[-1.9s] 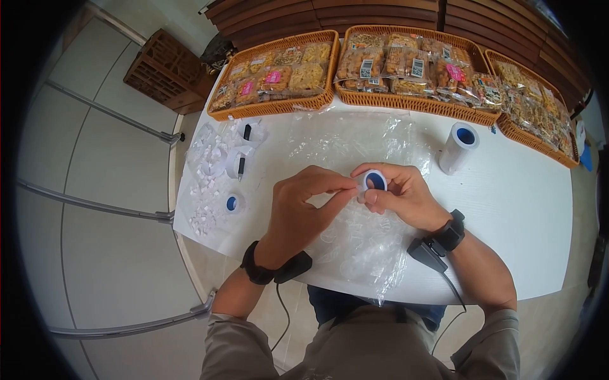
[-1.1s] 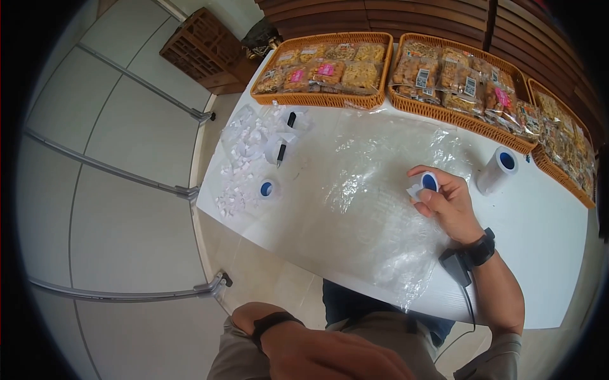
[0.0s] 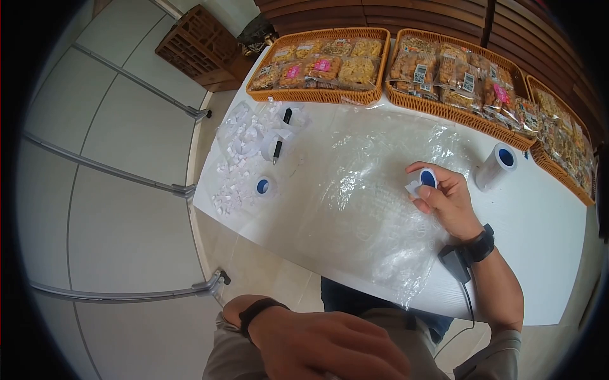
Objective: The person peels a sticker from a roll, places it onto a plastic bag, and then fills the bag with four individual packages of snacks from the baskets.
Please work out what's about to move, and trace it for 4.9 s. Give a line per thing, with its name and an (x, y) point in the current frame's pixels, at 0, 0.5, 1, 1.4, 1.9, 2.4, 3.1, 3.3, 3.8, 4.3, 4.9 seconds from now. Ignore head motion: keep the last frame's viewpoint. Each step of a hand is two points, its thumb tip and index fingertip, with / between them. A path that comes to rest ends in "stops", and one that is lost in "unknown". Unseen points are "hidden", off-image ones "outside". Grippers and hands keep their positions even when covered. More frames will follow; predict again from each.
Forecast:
left hand: outside (294, 161)/(300, 149) (299, 161)/(302, 153) (296, 158)/(296, 155) (313, 168)/(315, 160) (405, 190)/(408, 184) (401, 175)/(402, 169) (408, 184)/(411, 177) (411, 178)/(413, 170) (409, 179)/(409, 169) (410, 196)/(431, 171)
right hand: (416, 190)/(406, 174) (416, 190)/(406, 174) (416, 190)/(406, 174) (416, 191)/(406, 174) (417, 189)/(406, 174) (421, 185)/(408, 170) (421, 183)/(410, 167) (421, 183)/(409, 166) (422, 182)/(411, 166) (421, 184)/(409, 166) (407, 202)/(401, 174)

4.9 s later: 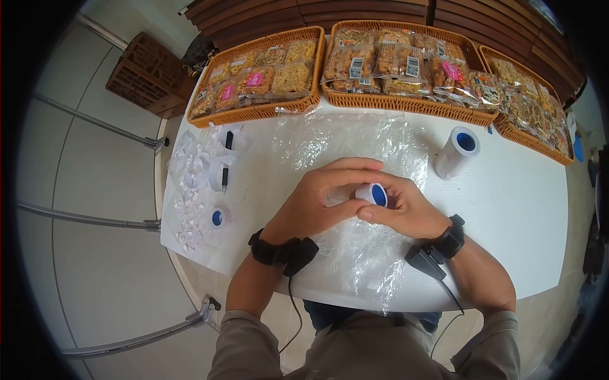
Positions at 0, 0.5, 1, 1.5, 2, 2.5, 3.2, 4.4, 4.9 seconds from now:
white label roll with blue core: (373, 194) (370, 193) (368, 182) (366, 182) (366, 180) (367, 183) (372, 184) (366, 189) (370, 179)
left hand: (361, 206)/(379, 176) (355, 203)/(371, 176) (353, 191)/(358, 164) (354, 191)/(358, 166) (355, 190)/(359, 163) (356, 194)/(355, 167) (362, 203)/(367, 166) (356, 202)/(358, 170) (352, 196)/(352, 178)
right hand: (358, 214)/(348, 184) (360, 213)/(346, 167) (369, 195)/(352, 158) (367, 200)/(352, 158) (368, 195)/(349, 159) (365, 198)/(349, 162) (369, 189)/(351, 170) (371, 189)/(349, 179) (366, 199)/(357, 166)

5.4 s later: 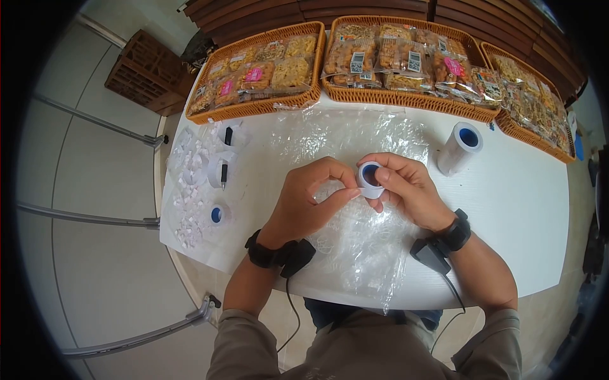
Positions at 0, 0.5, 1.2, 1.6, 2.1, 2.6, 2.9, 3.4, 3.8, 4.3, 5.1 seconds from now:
white label roll with blue core: (371, 178) (374, 178) (376, 181) (376, 186) (372, 193) (373, 196) (375, 199) (375, 207) (373, 218) (373, 215) (365, 193)
left hand: (352, 194)/(349, 187) (351, 199)/(348, 191) (346, 198)/(342, 192) (343, 196)/(341, 191) (345, 196)/(343, 190) (349, 197)/(346, 190) (352, 202)/(348, 195) (351, 212)/(352, 192) (357, 225)/(366, 198) (362, 228)/(373, 200) (361, 212)/(363, 169)
right hand: (380, 172)/(359, 165) (384, 165)/(361, 164) (384, 169)/(363, 169) (382, 171)/(362, 172) (380, 183)/(357, 184) (378, 189)/(357, 185) (374, 192)/(357, 189) (372, 199)/(371, 195) (369, 217)/(367, 206) (371, 213)/(362, 192) (369, 197)/(361, 202)

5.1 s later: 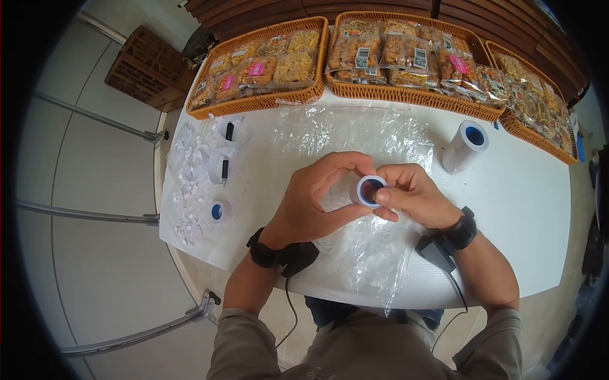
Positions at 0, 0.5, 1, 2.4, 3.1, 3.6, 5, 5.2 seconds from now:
white label roll with blue core: (370, 191) (368, 193) (367, 187) (360, 177) (368, 178) (370, 178) (380, 180) (379, 180)
left hand: (366, 210)/(369, 166) (363, 211)/(372, 180) (365, 208)/(371, 168) (352, 184)/(356, 148) (360, 193)/(363, 156) (365, 202)/(362, 151) outside outside
right hand: (375, 195)/(366, 200) (376, 192)/(364, 206) (381, 181)/(371, 200) (376, 186)/(369, 196) (384, 173)/(365, 176) (385, 176)/(369, 183) stops

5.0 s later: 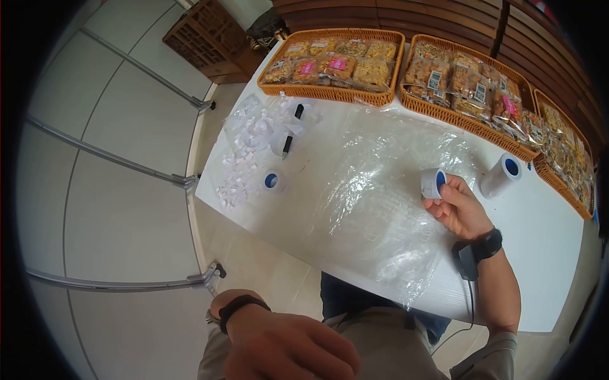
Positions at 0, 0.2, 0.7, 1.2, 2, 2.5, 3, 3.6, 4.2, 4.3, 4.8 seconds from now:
left hand: outside outside (242, 172)/(242, 161) (252, 168)/(249, 162) (261, 171)/(256, 168) (261, 172)/(256, 169) (262, 172)/(257, 168) (260, 178)/(255, 169) (261, 172)/(253, 169) stops

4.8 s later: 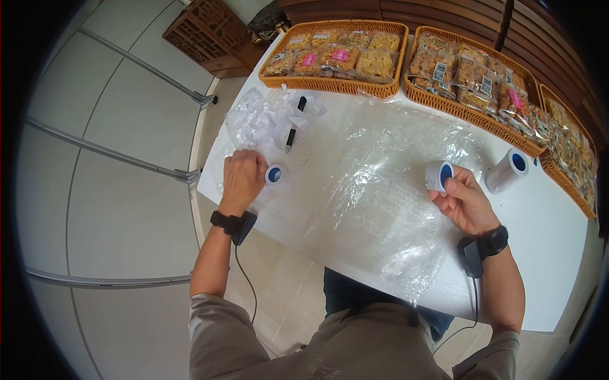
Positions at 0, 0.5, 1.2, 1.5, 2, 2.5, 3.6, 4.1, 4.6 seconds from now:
white label roll with blue core: (439, 177) (440, 177) (440, 176) (439, 177) (442, 172) (443, 172) (445, 168) (451, 165) (449, 165)
small white sticker strip: hidden hidden (257, 159) (257, 159) (357, 184) (434, 181) (441, 189) (445, 180) (443, 183)
left hand: (261, 164)/(258, 163) (259, 161)/(256, 158) (250, 157)/(248, 158) (249, 158)/(247, 160) (343, 182)/(346, 176) (420, 179)/(420, 175) (429, 183)/(431, 170) (432, 183)/(437, 181) (428, 187)/(435, 187)
right hand: (446, 178)/(432, 174) (446, 177)/(432, 174) (447, 178)/(433, 175) (447, 179)/(433, 177) (450, 175)/(439, 176) (451, 173)/(433, 171) (454, 170)/(437, 170) stops

